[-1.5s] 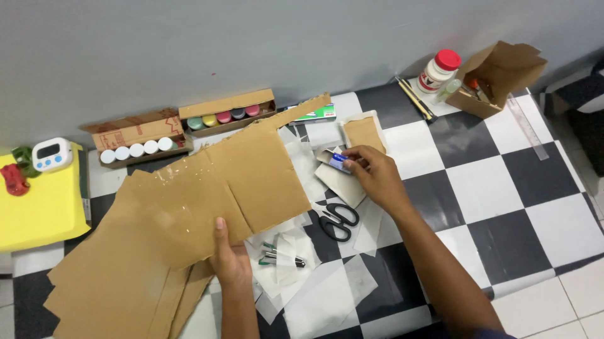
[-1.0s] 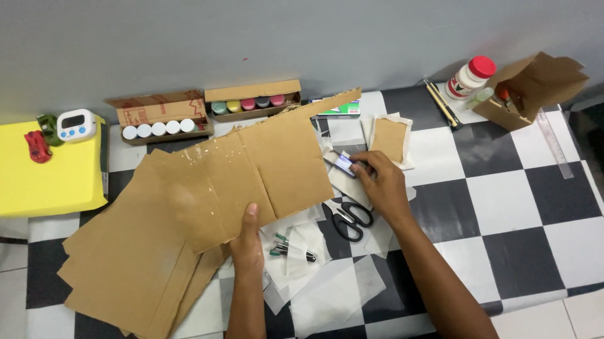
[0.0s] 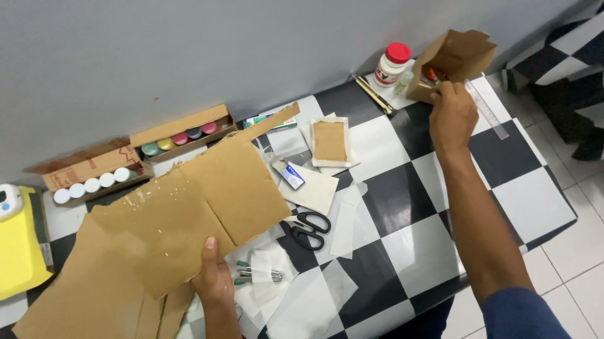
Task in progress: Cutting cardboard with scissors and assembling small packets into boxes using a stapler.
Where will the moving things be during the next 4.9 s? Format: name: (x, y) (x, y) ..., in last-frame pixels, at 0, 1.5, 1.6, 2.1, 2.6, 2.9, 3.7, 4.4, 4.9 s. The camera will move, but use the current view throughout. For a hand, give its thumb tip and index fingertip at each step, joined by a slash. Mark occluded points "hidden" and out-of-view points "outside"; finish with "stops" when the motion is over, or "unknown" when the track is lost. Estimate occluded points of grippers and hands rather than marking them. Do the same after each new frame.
paint-speckled cardboard sheet: (196, 213) (179, 219) stops
small open cardboard box: (449, 66) (309, 101) (309, 102) (298, 110) stops
pale green glue tube: (404, 82) (404, 82) (404, 82) (404, 82) (404, 82) (354, 114) (414, 88) (398, 96) (398, 96)
bunch of metal tools with orange-tipped cutter: (433, 79) (313, 104) (313, 105) (304, 117) stops
cardboard rectangle with white paper border: (330, 141) (330, 141) (330, 141) (324, 147) (330, 163) (326, 169) stops
left hand: (209, 243)/(179, 229) (185, 247)/(163, 235) (185, 247)/(163, 235) (185, 247)/(167, 236) (183, 246)/(167, 235) (182, 246)/(165, 235) (184, 246)/(167, 234) (182, 246)/(169, 235) (183, 246)/(164, 235)
right hand: (437, 95)/(438, 93) (323, 119)/(319, 122) (326, 121)/(318, 123) (302, 156)/(332, 136) (332, 155)/(349, 152) (355, 117)/(354, 108) (403, 99)/(411, 96) (325, 138)/(319, 123) (319, 131)/(321, 136)

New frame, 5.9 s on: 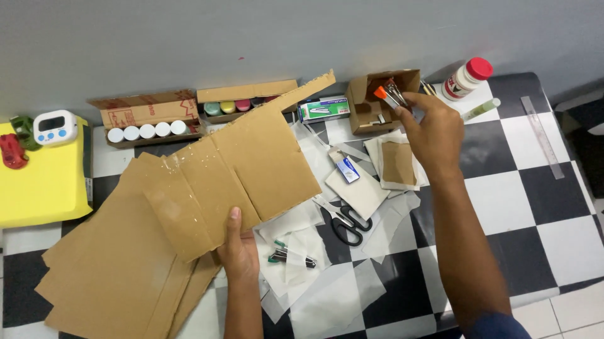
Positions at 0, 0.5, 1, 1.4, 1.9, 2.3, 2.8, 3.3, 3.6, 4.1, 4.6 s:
bunch of metal tools with orange-tipped cutter: (392, 97) (392, 155) (390, 156) (390, 156) (390, 156) (390, 156) (390, 156) (390, 156) (382, 151) (371, 112) (371, 118)
right hand: (401, 109)/(406, 96) (398, 156)/(395, 145) (371, 119)/(377, 114) (356, 122)/(372, 114) (356, 124)/(378, 111) (365, 118)/(373, 111) (375, 114)/(372, 111) (383, 124)/(380, 118) (383, 167)/(381, 144) (377, 116)/(368, 99) (343, 177)/(343, 172)

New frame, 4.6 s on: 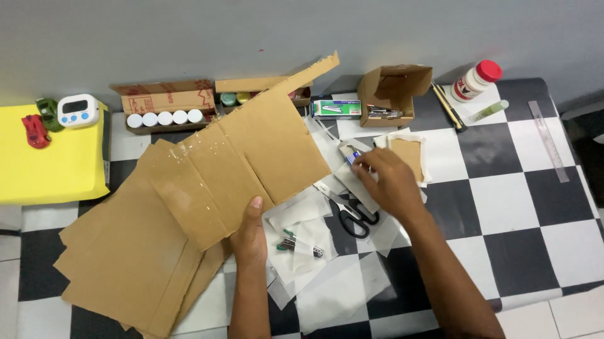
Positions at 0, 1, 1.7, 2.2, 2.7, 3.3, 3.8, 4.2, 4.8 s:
paint-speckled cardboard sheet: (241, 165) (222, 155) (237, 157) (255, 147) (224, 139) (201, 131) (209, 118) (241, 111) (244, 115)
black-handled scissors: (352, 212) (352, 212) (352, 212) (352, 212) (351, 208) (382, 227) (322, 256) (318, 240) (316, 239)
green and silver stapler: (299, 246) (299, 246) (309, 233) (297, 244) stops
left hand: (256, 203)/(231, 182) (244, 189)/(227, 177) (255, 197)/(228, 180) (292, 207)/(261, 176) (230, 202)/(224, 182) (246, 201)/(216, 184) (243, 191)/(218, 176) (267, 196)/(246, 181) (270, 200)/(250, 184)
right hand: (354, 171)/(354, 165) (299, 244)/(304, 230) (300, 245)/(301, 220) (301, 207)/(305, 199) (364, 236)/(360, 212) (383, 241)/(373, 202) (322, 288)/(313, 255) (320, 269)/(306, 233) (305, 259)/(304, 229)

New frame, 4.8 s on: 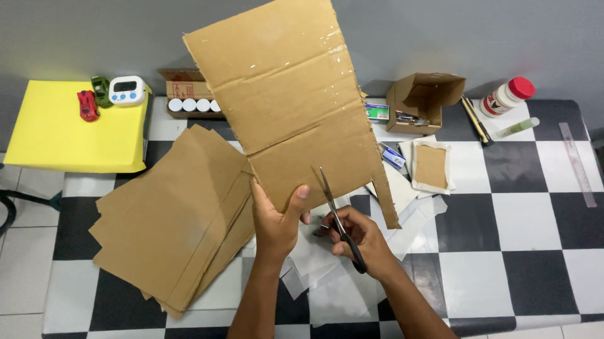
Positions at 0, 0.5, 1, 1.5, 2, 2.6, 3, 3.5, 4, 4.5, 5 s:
paint-speckled cardboard sheet: (287, 102) (286, 104) (293, 102) (301, 111) (298, 117) (301, 129) (305, 129) (308, 132) (314, 131) (301, 132) (319, 146)
left hand: (304, 184)/(284, 168) (305, 187)/(287, 171) (311, 183)/(294, 170) (305, 162)/(285, 146) (305, 168)/(286, 155) (308, 176)/(286, 161) (312, 176)/(288, 161) (314, 178)/(290, 164) (315, 176)/(296, 164) (288, 160)/(283, 154) (312, 175)/(299, 165)
right hand: (327, 248)/(326, 220) (324, 249)/(327, 224) (324, 241)/(329, 222) (328, 247)/(330, 228) (328, 250)/(329, 230) (321, 247)/(327, 231) (323, 245)/(333, 233) (321, 240)/(328, 229) (316, 246)/(327, 224) (333, 243)/(347, 219) (335, 250)/(345, 216)

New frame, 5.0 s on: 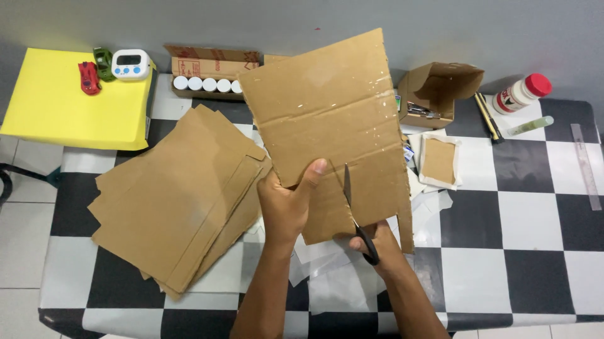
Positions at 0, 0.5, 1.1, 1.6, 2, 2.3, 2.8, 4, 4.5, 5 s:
paint-speckled cardboard sheet: (331, 132) (332, 131) (338, 137) (335, 130) (246, 111) (216, 123) (266, 149) (243, 102) (251, 106) (196, 92)
black-handled scissors: (356, 223) (355, 223) (354, 220) (354, 214) (358, 223) (378, 220) (426, 202) (355, 250) (349, 244) (357, 268)
small plain cardboard rectangle: hidden hidden hidden (327, 215) (356, 203) stops
left hand: (322, 162)/(308, 151) (322, 162)/(310, 152) (329, 166)/(320, 162) (334, 171)/(325, 167) (248, 148)/(274, 165) (236, 173)/(262, 175) (259, 196)/(266, 204) (303, 181)/(285, 167) (310, 186)/(292, 166) (296, 184)/(274, 181)
right hand: (339, 240)/(349, 207) (336, 240)/(351, 193) (333, 239)/(345, 201) (326, 237)/(337, 205) (350, 245)/(350, 234) (366, 241)/(368, 228) (390, 225)/(412, 202) (366, 284)/(355, 267) (348, 271)/(351, 207) (352, 295)/(350, 267)

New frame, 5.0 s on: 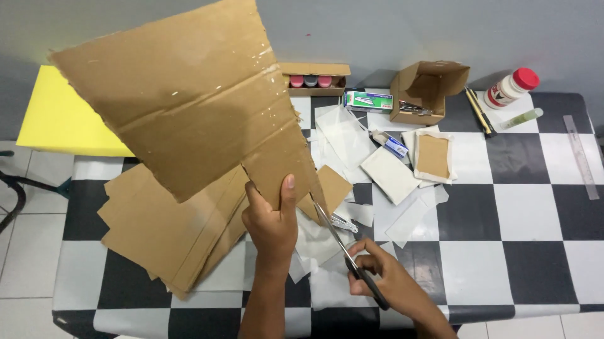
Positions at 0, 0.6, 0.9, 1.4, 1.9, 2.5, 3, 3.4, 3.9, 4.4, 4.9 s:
paint-speckled cardboard sheet: (193, 99) (269, 123) (292, 135) (323, 149) (173, 97) (227, 116) (229, 122) (233, 122) (237, 119) (241, 118) (245, 122)
black-handled scissors: (353, 262) (361, 251) (366, 248) (361, 255) (356, 262) (346, 241) (340, 242) (340, 246) (339, 245) (338, 243) (338, 238)
left hand: (289, 181)/(269, 180) (318, 197)/(309, 185) (319, 199)/(321, 193) (341, 219)/(338, 212) (268, 177)/(255, 168) (297, 189)/(281, 173) (297, 194)/(277, 173) (298, 197)/(279, 175) (299, 196)/(284, 176) (300, 194)/(286, 174) (305, 195)/(291, 174)
right hand: (348, 287)/(347, 262) (342, 255)/(337, 252) (342, 244)/(345, 243) (355, 222)/(349, 214) (362, 291)/(336, 263) (352, 275)/(324, 236) (342, 265)/(320, 231) (331, 265)/(319, 237) (323, 262)/(319, 239) (320, 259)/(322, 243) (322, 253)/(322, 241)

